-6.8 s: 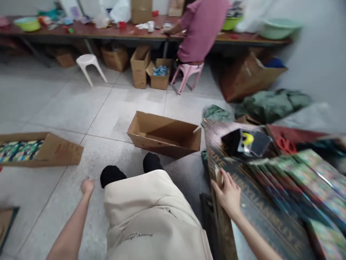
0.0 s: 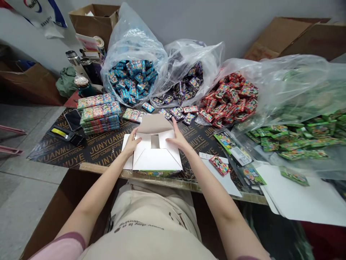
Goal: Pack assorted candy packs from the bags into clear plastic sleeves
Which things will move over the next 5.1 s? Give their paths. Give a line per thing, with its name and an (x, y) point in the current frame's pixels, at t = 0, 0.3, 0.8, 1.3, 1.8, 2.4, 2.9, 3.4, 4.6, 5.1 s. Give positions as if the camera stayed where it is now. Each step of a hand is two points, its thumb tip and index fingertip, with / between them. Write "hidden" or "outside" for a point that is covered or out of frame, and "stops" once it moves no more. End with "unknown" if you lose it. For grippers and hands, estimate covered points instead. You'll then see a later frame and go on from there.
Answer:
green printed display box with lid: (157, 148) (157, 154) (158, 155) (169, 156) (182, 136) (182, 147) stops
stack of sleeved candy packs: (101, 118) (101, 118) (101, 118) (101, 118) (101, 118) (103, 118) (113, 128) (126, 141) (131, 144) (129, 145)
left hand: (142, 138)/(140, 128) (144, 137)/(145, 132) (150, 146)/(148, 133) (162, 163)/(159, 147) (185, 178)/(186, 170) (84, 108)/(84, 121) (100, 126)/(103, 128) (114, 141)/(113, 137) (116, 146)/(112, 145) (118, 157)/(104, 139)
right hand: (166, 139)/(168, 121) (168, 131)/(164, 133) (164, 147)/(162, 132) (190, 133)/(181, 126) (187, 152)/(193, 135) (126, 93)/(122, 107) (120, 121)/(123, 119) (130, 130)/(138, 120) (125, 123)/(128, 124) (117, 141)/(118, 133)

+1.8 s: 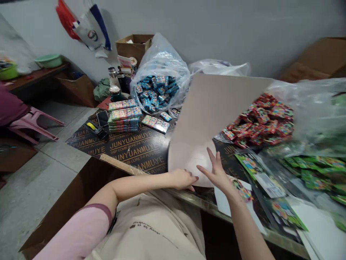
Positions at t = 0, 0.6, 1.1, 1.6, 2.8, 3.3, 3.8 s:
green printed display box with lid: (196, 148) (195, 159) stops
stack of sleeved candy packs: (124, 120) (126, 120) (132, 130) (141, 142) (145, 147) stops
left hand: (194, 190)/(197, 183) (113, 110)/(111, 120) (123, 126)/(123, 129) (131, 140)/(131, 137) (132, 145)/(128, 144) (132, 156)/(123, 138) (132, 155)/(132, 130)
right hand: (199, 163)/(208, 148) (148, 101)/(143, 112) (139, 124)/(141, 123) (147, 133)/(154, 126) (143, 126)/(145, 129) (134, 140)/(135, 134) (142, 159)/(138, 134)

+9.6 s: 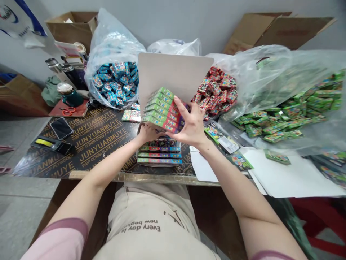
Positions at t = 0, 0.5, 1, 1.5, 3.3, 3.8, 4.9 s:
green printed display box with lid: (161, 141) (162, 137) (162, 137) (162, 137) (158, 143) (157, 147) (158, 142)
stack of sleeved candy packs: (165, 113) (164, 123) (159, 132) (157, 137) (157, 135) (156, 143) hidden
left hand: (165, 134)/(161, 124) (161, 151)/(159, 141) (148, 142)/(152, 119) (141, 146)/(147, 123) (131, 138)/(137, 129) (137, 106)/(146, 111) (144, 158)/(145, 144)
right hand: (166, 130)/(175, 97) (164, 133)/(161, 110) (158, 142)/(151, 121) (163, 124)/(165, 125) (178, 137)/(178, 126) (213, 142)/(187, 146) (175, 159)/(181, 166)

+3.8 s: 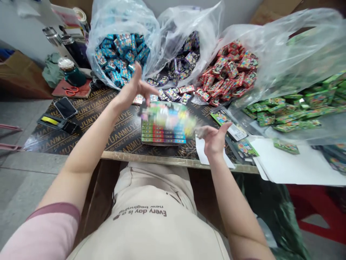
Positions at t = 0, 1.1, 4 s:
green printed display box with lid: (165, 126) (165, 124) (143, 139)
left hand: (146, 79)/(154, 88) (149, 140)/(151, 126) (69, 130)/(64, 128)
right hand: (225, 123)/(195, 129) (181, 142)/(186, 149) unknown

